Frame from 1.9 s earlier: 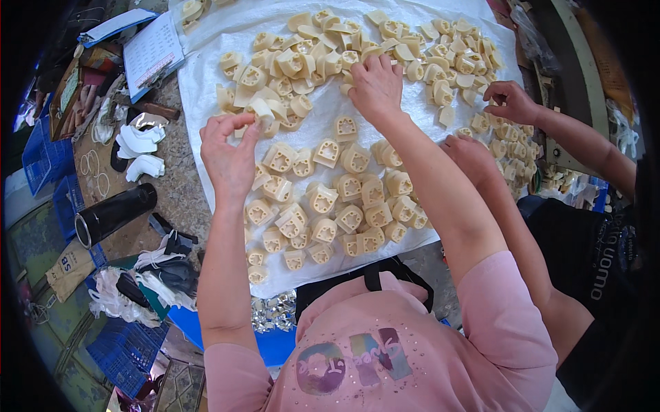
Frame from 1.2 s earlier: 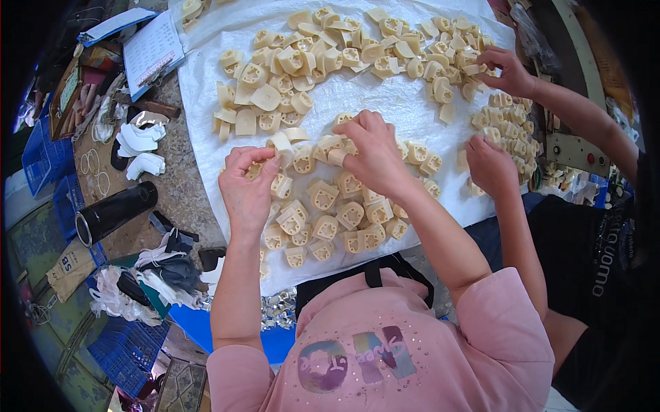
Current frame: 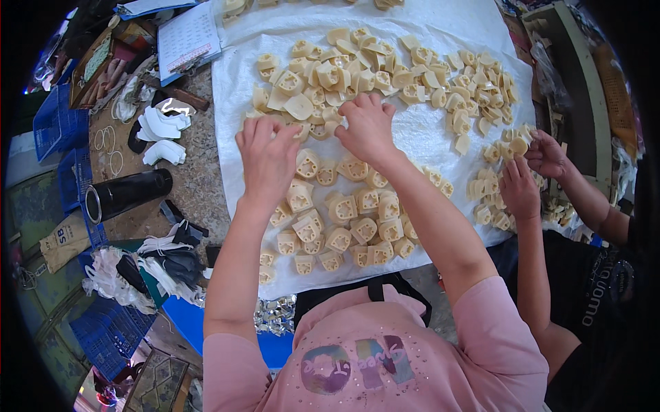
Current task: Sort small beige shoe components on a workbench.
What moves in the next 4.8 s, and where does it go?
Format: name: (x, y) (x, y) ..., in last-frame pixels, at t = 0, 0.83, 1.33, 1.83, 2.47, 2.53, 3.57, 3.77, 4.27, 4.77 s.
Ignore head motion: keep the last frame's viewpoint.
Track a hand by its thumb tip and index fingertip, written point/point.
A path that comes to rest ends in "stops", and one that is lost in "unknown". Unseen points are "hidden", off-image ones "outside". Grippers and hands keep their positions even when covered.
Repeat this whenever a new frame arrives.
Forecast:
beige plastic heel piece: hidden (284, 98) (312, 235) (309, 232) (303, 201) (303, 199) (302, 197) hidden hidden hidden
left hand: (295, 146)/(297, 131) (282, 110)/(278, 102) (307, 245)/(306, 234) (300, 239)/(299, 231) (301, 217)/(298, 199) (301, 214)/(298, 195) (320, 126)/(320, 118) (326, 120)/(316, 114) (319, 122)/(309, 119) (303, 124)/(300, 123)
right hand: (341, 131)/(344, 119) (383, 221)/(375, 205) (380, 201)/(365, 177) (328, 208)/(321, 200) (342, 214)/(324, 206) (342, 213)/(324, 204) (388, 122)/(383, 105) (368, 95)/(373, 87) (363, 87)/(368, 85) (392, 116)/(390, 108)

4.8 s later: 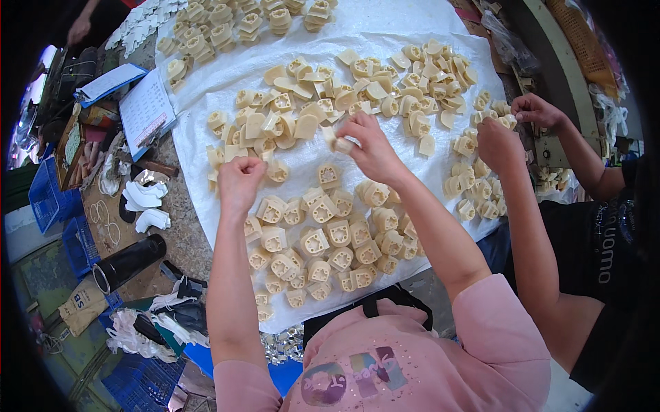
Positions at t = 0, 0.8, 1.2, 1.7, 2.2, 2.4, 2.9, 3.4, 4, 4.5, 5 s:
beige plastic heel piece: (332, 138) (327, 175) (327, 175) hidden hidden hidden hidden hidden hidden hidden hidden
beige plastic heel piece: hidden (282, 163) (265, 166) (310, 149) stops
beige plastic heel piece: hidden hidden (317, 142) (368, 157) (370, 152) (370, 158) (358, 170) (351, 152) (348, 161) hidden hidden
beige plastic heel piece: hidden hidden hidden hidden hidden hidden hidden hidden hidden (305, 110) (296, 133)
beige plastic heel piece: hidden hidden hidden hidden hidden hidden hidden hidden (354, 113) (350, 147) (358, 143)
left hand: (263, 171)/(261, 170) (276, 173)/(274, 167) (264, 177)/(262, 172) (306, 156)/(306, 154) (301, 169)/(299, 162) (296, 179)/(291, 171) (280, 177)/(282, 177) (301, 169)/(301, 158) (296, 135)/(298, 117) (288, 130)/(286, 115) (295, 146)/(288, 133)
right hand: (343, 142)/(339, 134) (340, 169)/(324, 161) (319, 150)/(311, 137) (379, 159)/(365, 147) (380, 154)/(370, 144) (382, 159)/(374, 153) (368, 172)/(360, 163) (362, 161)/(358, 155) (373, 118)/(354, 110) (357, 150)/(356, 142) (354, 139)/(348, 138)

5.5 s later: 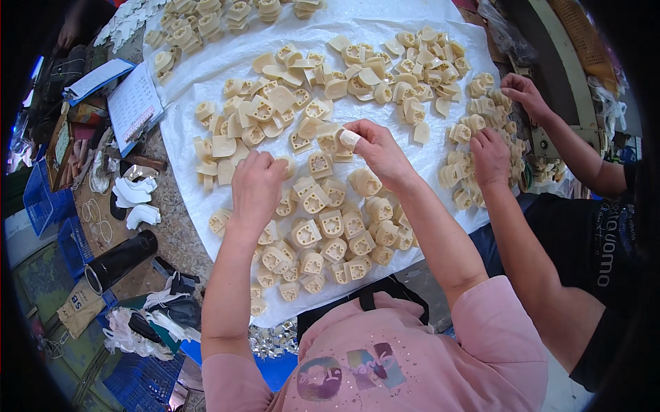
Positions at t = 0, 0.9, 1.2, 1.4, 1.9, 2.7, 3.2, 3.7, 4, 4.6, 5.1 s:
beige plastic heel piece: (343, 139) (365, 143) hidden hidden hidden hidden hidden hidden hidden hidden hidden
beige plastic heel piece: hidden hidden hidden hidden (310, 130) (302, 138) stops
beige plastic heel piece: hidden hidden hidden hidden (313, 115) (310, 117) (315, 116) (349, 146) stops
left hand: (282, 178)/(282, 168) (315, 169)/(303, 158) (295, 150)/(293, 138) (295, 150)/(295, 139) (306, 132)/(300, 121) (301, 144)/(300, 144) (302, 158)/(300, 150) (302, 144)/(301, 135) (284, 141)/(283, 126) (276, 106)/(273, 90) (269, 115)/(267, 101)
right hand: (341, 137)/(337, 134) (383, 150)/(373, 144) (335, 132)/(325, 122) (338, 134)/(329, 127) (333, 117)/(320, 107) (326, 124)/(317, 121) (325, 119)/(328, 113) (364, 146)/(358, 138) (359, 136)/(350, 127) (359, 113)/(352, 108) (364, 131)/(350, 121)

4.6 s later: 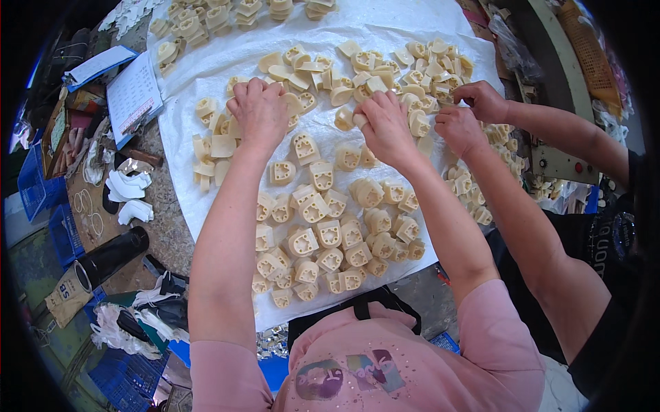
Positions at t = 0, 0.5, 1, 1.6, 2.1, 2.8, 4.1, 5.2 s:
beige plastic heel piece: (290, 104) (283, 107) (252, 119) (272, 139) (265, 140) hidden hidden hidden
beige plastic heel piece: hidden hidden hidden (351, 155) (334, 156) (327, 170) (327, 170) hidden
left hand: (282, 108)/(280, 91) (274, 117)/(273, 103) (250, 146)/(236, 130) (267, 154)/(255, 137) (263, 162)/(252, 148) (259, 166)/(261, 155) (252, 156)/(254, 148) (230, 159)/(225, 149)
right hand: (365, 122)/(359, 116) (369, 140)/(355, 128) (298, 126)/(298, 119) (395, 159)/(386, 150) (338, 170)/(340, 163) (317, 134)/(302, 115) (299, 125)/(290, 118) (291, 147)/(284, 140)

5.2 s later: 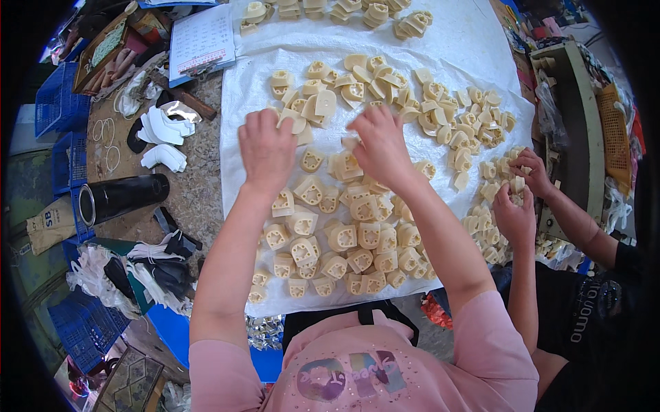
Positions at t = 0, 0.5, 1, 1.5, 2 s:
beige plastic heel piece: hidden (296, 110) (299, 184) (307, 194) (307, 194)
beige plastic heel piece: hidden (316, 105) (316, 105) (318, 161) (319, 155)
beige plastic heel piece: hidden (354, 97) (348, 115) (343, 142) (349, 163)
left hand: (289, 137)/(288, 126) (289, 118)/(289, 111) (291, 179)/(291, 178) (304, 172)/(296, 150) (308, 158)/(313, 148)
right hand: (354, 145)/(350, 137) (357, 103)/(349, 94) (363, 126)/(355, 120) (363, 150)/(352, 142) (371, 168)/(363, 157)

